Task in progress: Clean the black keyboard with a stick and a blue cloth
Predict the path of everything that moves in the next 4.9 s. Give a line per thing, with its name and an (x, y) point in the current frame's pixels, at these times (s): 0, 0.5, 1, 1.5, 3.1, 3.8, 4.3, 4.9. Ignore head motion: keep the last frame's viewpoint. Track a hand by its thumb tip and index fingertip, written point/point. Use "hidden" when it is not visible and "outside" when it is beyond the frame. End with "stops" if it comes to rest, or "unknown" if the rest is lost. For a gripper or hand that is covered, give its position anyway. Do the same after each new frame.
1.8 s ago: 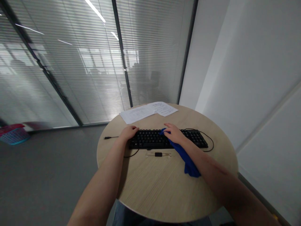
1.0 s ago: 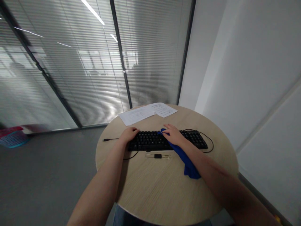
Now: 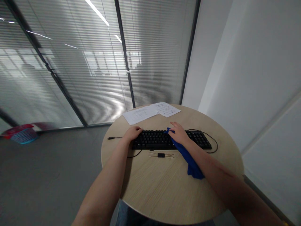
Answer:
blue cloth: (188, 158) (188, 158) (188, 158) (188, 158) (192, 146) (191, 157) stops
right hand: (169, 132)/(168, 133) (169, 133)/(167, 134) (169, 132)/(168, 133) (169, 133)/(167, 133) (203, 111)/(198, 115) (172, 131)/(168, 128) stops

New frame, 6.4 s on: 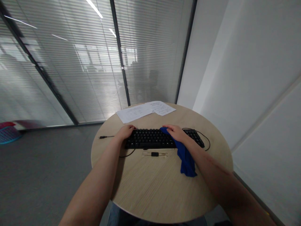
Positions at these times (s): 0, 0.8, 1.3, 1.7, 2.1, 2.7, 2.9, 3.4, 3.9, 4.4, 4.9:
right hand: (168, 129)/(162, 127) (167, 130)/(162, 127) (168, 129)/(163, 127) (175, 126)/(170, 123) (171, 131)/(165, 127) (169, 129)/(167, 128) (168, 133)/(167, 130) (169, 133)/(167, 133) stops

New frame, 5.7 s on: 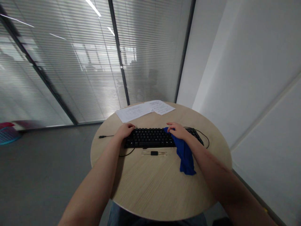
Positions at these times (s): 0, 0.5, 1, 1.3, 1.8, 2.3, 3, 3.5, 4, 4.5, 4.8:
right hand: (170, 131)/(167, 133) (170, 133)/(168, 132) (176, 121)/(176, 121) (176, 128)/(173, 128) (173, 131)/(169, 131) (171, 132)/(170, 132) (174, 131)/(174, 132) (173, 131)/(173, 132) (171, 131)/(170, 132) (170, 131)/(170, 133) (173, 130)/(173, 132)

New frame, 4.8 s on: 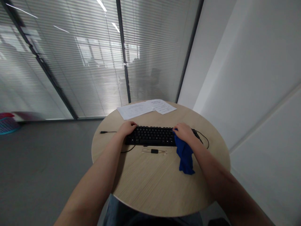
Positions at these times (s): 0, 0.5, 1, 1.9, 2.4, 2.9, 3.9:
blue cloth: (184, 153) (184, 148) (196, 143) (190, 156) stops
right hand: (174, 130)/(174, 131) (184, 122)/(182, 122) (214, 112)/(208, 118) (179, 130)/(177, 124) (178, 130)/(178, 121) unknown

